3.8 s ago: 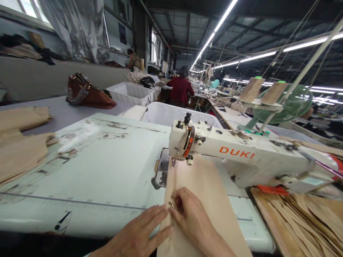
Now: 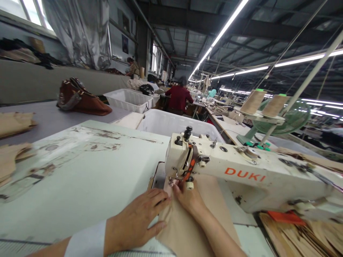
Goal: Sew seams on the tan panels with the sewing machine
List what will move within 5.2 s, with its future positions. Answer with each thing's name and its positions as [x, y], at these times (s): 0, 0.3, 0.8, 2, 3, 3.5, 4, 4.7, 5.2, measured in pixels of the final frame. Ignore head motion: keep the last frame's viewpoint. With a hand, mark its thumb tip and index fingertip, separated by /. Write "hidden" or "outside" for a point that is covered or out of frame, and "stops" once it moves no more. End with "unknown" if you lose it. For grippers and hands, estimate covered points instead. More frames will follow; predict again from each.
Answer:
tan panel with zipper: [197, 214] [199, 213] [199, 210] [196, 196] [195, 200] [186, 217] [204, 226] [204, 211] [203, 212]
left hand: [162, 224]/[173, 204] [160, 224]/[171, 204] [157, 226]/[173, 217] [161, 209]/[173, 189] [162, 209]/[175, 190] [156, 195]/[168, 188] [162, 203]/[172, 191] [160, 205]/[173, 187] [160, 203]/[173, 187]
right hand: [178, 183]/[176, 181] [179, 185]/[178, 179] [179, 218]/[169, 210] [182, 196]/[172, 185] [186, 189]/[179, 186] [208, 192]/[205, 187] [178, 200]/[172, 183] [174, 197]/[172, 184] [174, 196]/[172, 184]

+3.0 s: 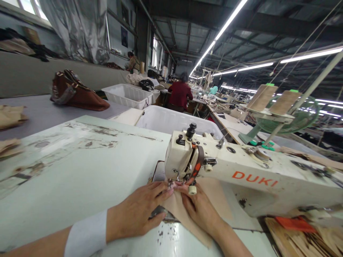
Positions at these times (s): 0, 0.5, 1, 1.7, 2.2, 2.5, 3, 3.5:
tan panel with zipper: [197, 203] [188, 221] [208, 234] [208, 216] [206, 217] [205, 219] [203, 231] [206, 242]
left hand: [162, 212]/[176, 192] [155, 198]/[169, 190] [162, 207]/[172, 194] [160, 208]/[174, 189] [160, 206]/[174, 189] [160, 206]/[175, 192] [161, 207]/[174, 192] [158, 216]/[172, 198]
right hand: [188, 191]/[181, 187] [212, 195]/[209, 189] [179, 203]/[173, 184] [174, 199]/[173, 184] [174, 198]/[173, 184] [174, 198]/[172, 185] [174, 198]/[174, 184] [176, 202]/[179, 186]

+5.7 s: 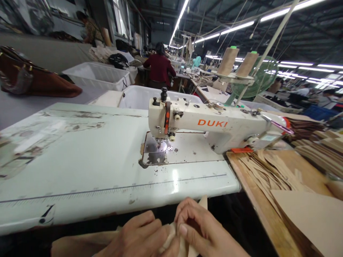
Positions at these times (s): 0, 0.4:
right hand: [181, 225]/[182, 235] [182, 213]/[182, 237]

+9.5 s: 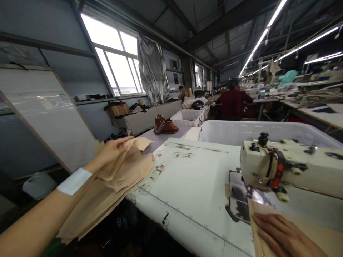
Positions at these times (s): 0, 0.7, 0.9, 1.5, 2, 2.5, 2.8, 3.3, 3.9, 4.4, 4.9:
tan panel with zipper: hidden hidden [307, 241] outside outside outside outside outside outside outside outside
tan panel with slit: [124, 157] [83, 146] [109, 164] outside [236, 242] [236, 233] [231, 220] [226, 220] [222, 235] [221, 232] [221, 226]
left hand: [128, 142]/[127, 139] [80, 114]/[81, 110] [124, 133]/[125, 125] [261, 238]/[268, 223] [250, 211]/[252, 203] [257, 206]/[262, 206] [255, 229]/[261, 214] [244, 194]/[244, 194] [250, 229]/[254, 209] [253, 231]/[256, 214] [254, 231]/[258, 215]

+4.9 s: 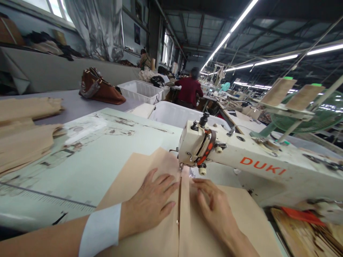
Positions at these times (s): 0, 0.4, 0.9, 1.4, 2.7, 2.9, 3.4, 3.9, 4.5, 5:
tan panel with zipper: [228, 221] [226, 215] [227, 216] [228, 217] [229, 219] [228, 217] [228, 212] [226, 200] [227, 207] [238, 242]
tan panel with slit: [144, 207] [145, 198] [144, 197] [143, 198] [142, 199] [143, 198] [146, 192] [149, 183] [148, 187] [142, 221]
left hand: [174, 202]/[182, 186] [173, 203]/[181, 185] [173, 204]/[182, 184] [174, 207]/[180, 185] [175, 208]/[181, 186] [174, 207]/[180, 186] [174, 201]/[185, 180] [176, 197]/[186, 175] [175, 195]/[185, 176] outside
right hand: [198, 192]/[189, 189] [186, 191]/[178, 182] [187, 191]/[179, 183] [186, 190]/[180, 185] [186, 192]/[178, 183] [186, 194]/[177, 182] [191, 191]/[182, 177] [190, 187]/[182, 174] [189, 183]/[182, 172] outside

